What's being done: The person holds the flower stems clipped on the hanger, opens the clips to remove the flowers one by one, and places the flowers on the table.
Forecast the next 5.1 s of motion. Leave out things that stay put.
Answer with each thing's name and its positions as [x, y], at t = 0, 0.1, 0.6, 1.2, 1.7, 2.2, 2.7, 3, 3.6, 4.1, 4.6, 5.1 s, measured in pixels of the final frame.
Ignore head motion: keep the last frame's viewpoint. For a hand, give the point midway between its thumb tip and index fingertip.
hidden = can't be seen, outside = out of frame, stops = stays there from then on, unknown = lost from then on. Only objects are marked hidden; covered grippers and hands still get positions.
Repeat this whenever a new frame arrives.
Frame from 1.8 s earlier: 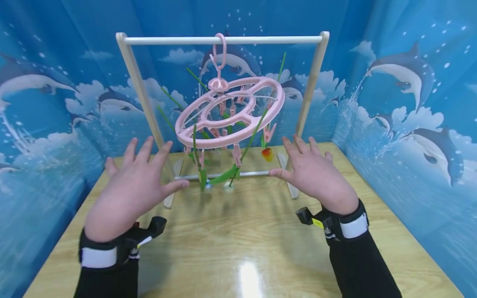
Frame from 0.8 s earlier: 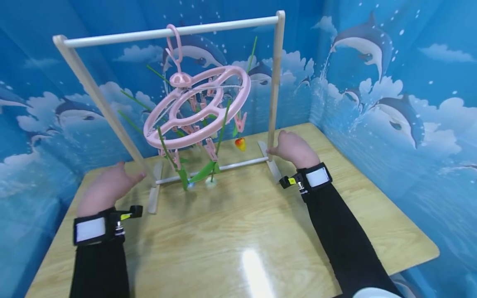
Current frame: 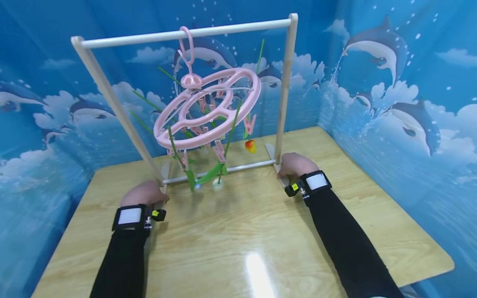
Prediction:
left hand: [164, 202] [164, 201] [164, 198] [163, 198] [163, 201] [162, 206] [162, 208] [149, 209] [219, 180] [210, 163] [191, 153] [196, 158]
right hand: [279, 175] [278, 173] [277, 171] [276, 170] [277, 170] [279, 174] [281, 177] [280, 168] [264, 141] [246, 142] [238, 124] [237, 126]

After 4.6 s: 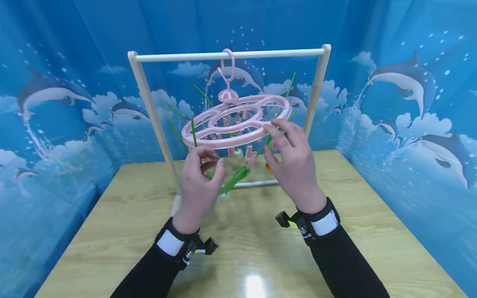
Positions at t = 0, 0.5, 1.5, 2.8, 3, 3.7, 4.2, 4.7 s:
white tulip with green stem: [249, 168] [249, 168] [244, 173] [231, 171] [230, 172] [230, 172] [235, 172] [236, 174]
left hand: [218, 157] [221, 162] [240, 177] [234, 173] [236, 175] stops
right hand: [264, 134] [262, 137] [274, 139] [247, 166] [248, 164] [250, 164] [254, 159] [254, 156]

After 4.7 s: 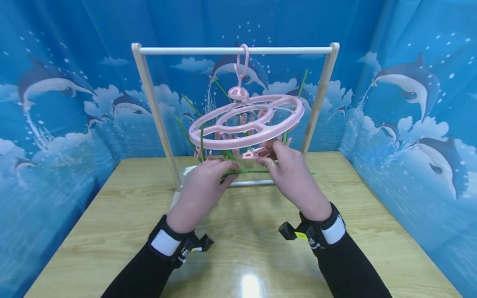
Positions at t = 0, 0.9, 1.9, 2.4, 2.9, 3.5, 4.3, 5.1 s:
white tulip with green stem: [242, 172] [245, 173] [244, 184] [244, 190] [245, 194] [246, 198] [245, 203] [244, 207]
left hand: [237, 175] [235, 177] [235, 187] [235, 192] [235, 197] [236, 201] [235, 203] [233, 205]
right hand: [257, 154] [258, 172] [263, 183] [261, 188] [261, 192] [260, 198] [259, 201] [257, 203]

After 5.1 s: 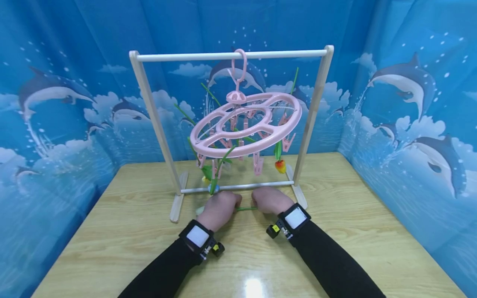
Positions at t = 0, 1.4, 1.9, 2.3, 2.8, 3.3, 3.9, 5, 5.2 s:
left hand: [233, 208] [240, 211] [238, 183] [213, 157] [219, 158] stops
right hand: [257, 206] [259, 202] [271, 182] [259, 164] [255, 150] [255, 151] [248, 156] [254, 154] [255, 154]

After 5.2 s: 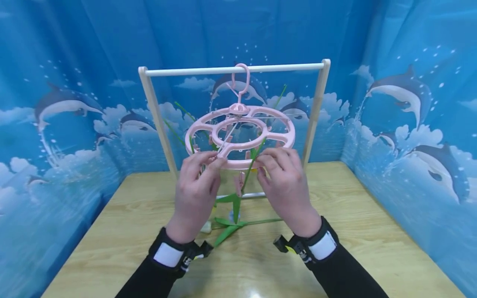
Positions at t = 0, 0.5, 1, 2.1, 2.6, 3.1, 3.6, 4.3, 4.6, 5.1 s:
pink round clip hanger: [239, 135] [242, 134] [239, 134] [250, 135] [246, 132] [252, 135] stops
left hand: [221, 164] [238, 185] [241, 195] [234, 183] [233, 180] [234, 182] [233, 184] [232, 187] [231, 189] [230, 191]
right hand: [257, 162] [257, 161] [261, 161] [260, 171] [251, 176] [255, 176] [255, 174] [253, 171] [252, 174] [265, 181]

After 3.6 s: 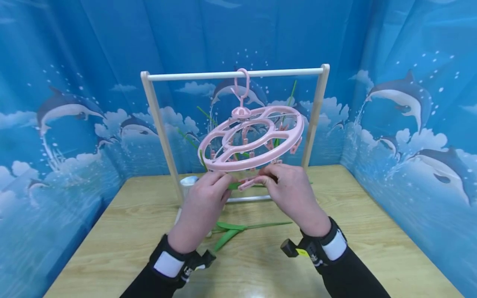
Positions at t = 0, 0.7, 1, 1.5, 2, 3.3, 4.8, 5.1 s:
light blue flower with green stem: [238, 185] [241, 187] [241, 188] [241, 190] [242, 191] [245, 205] [248, 222] [248, 224]
left hand: [234, 187] [232, 190] [232, 192] [230, 194] [230, 194] [237, 208] [237, 222] [236, 222]
right hand: [255, 177] [254, 174] [252, 177] [265, 183] [269, 193] [268, 204] [268, 220] [267, 220]

